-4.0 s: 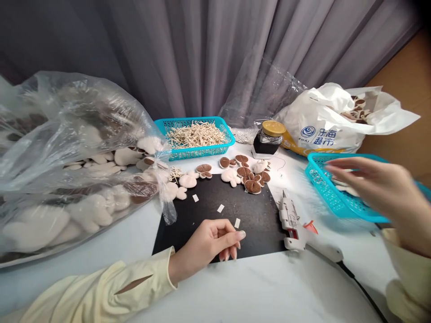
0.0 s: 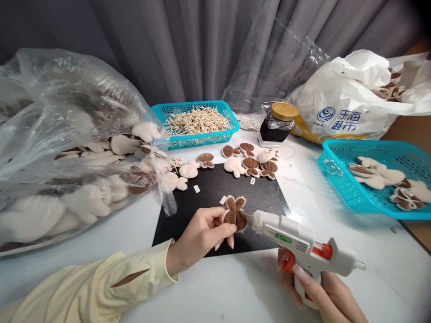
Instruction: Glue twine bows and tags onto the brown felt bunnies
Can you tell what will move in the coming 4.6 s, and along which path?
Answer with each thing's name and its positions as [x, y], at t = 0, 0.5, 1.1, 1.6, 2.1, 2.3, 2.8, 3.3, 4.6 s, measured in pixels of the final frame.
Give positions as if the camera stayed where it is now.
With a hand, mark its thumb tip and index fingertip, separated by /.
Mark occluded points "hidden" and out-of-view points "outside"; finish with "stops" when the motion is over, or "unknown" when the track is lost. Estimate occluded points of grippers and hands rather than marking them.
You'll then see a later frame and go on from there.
brown felt bunny: [234, 215] [244, 232] [231, 210] [238, 214] [239, 224] [233, 222] [230, 219] [234, 214] [242, 217]
white hot glue gun: hidden hidden [326, 256] [303, 217] [292, 234] stops
left hand: [236, 226]/[233, 235] [235, 238]/[234, 245] [230, 218]/[229, 222] [237, 225]/[242, 218] [240, 239]/[249, 220] [234, 235]/[243, 219] [232, 232]/[239, 220] [237, 228]/[246, 216] [247, 227]/[250, 223]

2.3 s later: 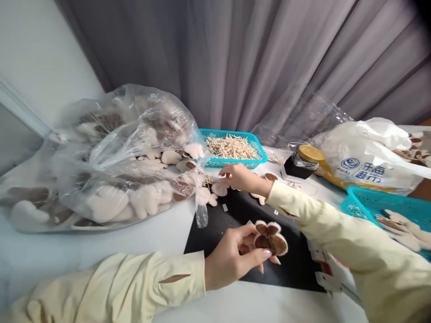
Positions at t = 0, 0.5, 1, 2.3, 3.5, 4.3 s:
brown felt bunny: [270, 240] [267, 236] [271, 232] [275, 238] [281, 250] [280, 253]
twine bow: hidden hidden [290, 244] [293, 240] [281, 246] [278, 248]
left hand: [273, 251]/[278, 239] [270, 248]/[275, 239] [275, 245]/[282, 237] [280, 249]/[280, 247] [282, 250]/[285, 244] [280, 251]/[281, 253]
right hand: [220, 180]/[220, 180] [229, 179]/[229, 181] [295, 240]/[291, 245] [304, 240]/[300, 246] [289, 247]/[291, 252] [288, 249]/[292, 257]

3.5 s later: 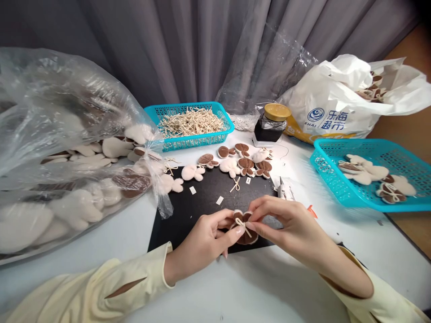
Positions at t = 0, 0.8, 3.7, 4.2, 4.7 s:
brown felt bunny: [244, 228] [243, 232] [236, 216] [236, 215] [244, 238]
twine bow: [242, 225] [241, 227] [234, 212] [234, 211] [239, 233]
left hand: [245, 228]/[250, 219] [243, 229]/[247, 230] [242, 224]/[250, 221] [241, 224]/[244, 224] [245, 245]/[250, 244]

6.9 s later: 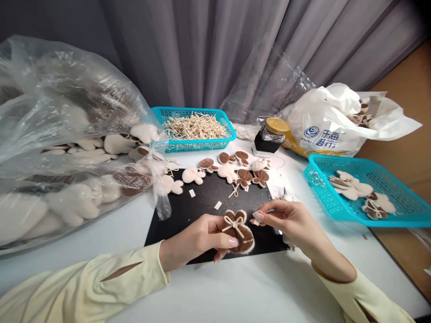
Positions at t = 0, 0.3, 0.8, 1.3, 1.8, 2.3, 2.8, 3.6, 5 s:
brown felt bunny: [238, 232] [234, 220] [234, 218] [237, 222] [237, 221] [235, 223] [236, 225] [237, 221] [237, 230]
twine bow: [235, 225] [231, 215] [230, 213] [234, 218] [234, 219] [233, 220] [235, 221] [236, 217] [235, 225]
small white tag: [256, 221] [255, 211] [254, 220] [252, 228] [249, 227] [249, 228] [249, 231] [251, 228] [251, 238]
left hand: [241, 243]/[251, 241] [238, 228]/[247, 224] [240, 226]/[248, 225] [243, 230]/[247, 229] [245, 232]/[249, 230] [248, 231]/[247, 232] [251, 233]/[252, 237] [247, 231]/[250, 229] [247, 239]/[246, 244]
right hand: [256, 215]/[258, 218] [258, 211]/[252, 220] [257, 222]/[258, 226] [254, 231]/[261, 237] [252, 228]/[259, 235] [250, 230]/[258, 234] [247, 230]/[252, 237] [250, 228]/[249, 236] [272, 202]/[269, 210]

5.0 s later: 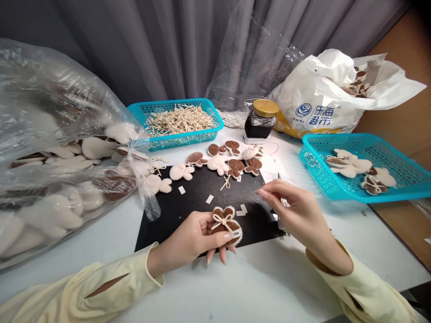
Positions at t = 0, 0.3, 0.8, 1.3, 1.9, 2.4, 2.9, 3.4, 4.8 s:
left hand: [236, 234]/[236, 238] [235, 229]/[236, 233] stops
right hand: [260, 193]/[258, 201] [258, 196]/[264, 205] [256, 203]/[253, 211] [255, 204]/[249, 208] [256, 196]/[249, 212] [250, 213]/[246, 214] [252, 208]/[256, 213] [254, 214]/[259, 209] [252, 213]/[257, 211]

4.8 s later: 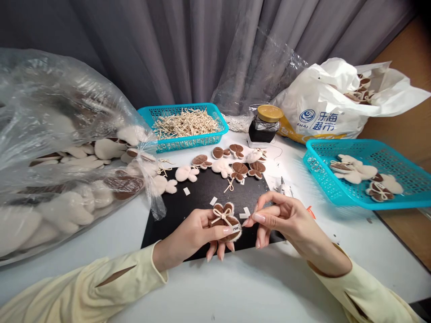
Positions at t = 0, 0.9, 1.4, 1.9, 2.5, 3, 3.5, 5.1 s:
brown felt bunny: [226, 222] [227, 224] [345, 157] [346, 162] stops
brown felt bunny: [240, 171] [240, 171] [240, 171] [240, 171] [240, 171] [240, 171] [237, 172] [225, 209]
white hot glue gun: [286, 190] [286, 190] [286, 190] [286, 190] [286, 190] [286, 190] [289, 216] hidden
twine bow: [223, 216] [224, 218] [345, 153] hidden hidden hidden hidden hidden
small white tag: [236, 228] [237, 231] [346, 164] hidden hidden hidden hidden hidden
left hand: [236, 229]/[238, 232] [238, 233]/[240, 236] [234, 228]/[240, 227] [247, 261]/[248, 253] [246, 265]/[238, 284] [227, 223]/[224, 224] [237, 173]/[250, 175] [232, 214]/[222, 210]
right hand: [256, 214]/[260, 212] [244, 229]/[242, 231] [364, 165]/[365, 166] [257, 250]/[262, 259] [240, 276]/[251, 277] [322, 236]/[311, 203] [306, 227]/[297, 211] unknown

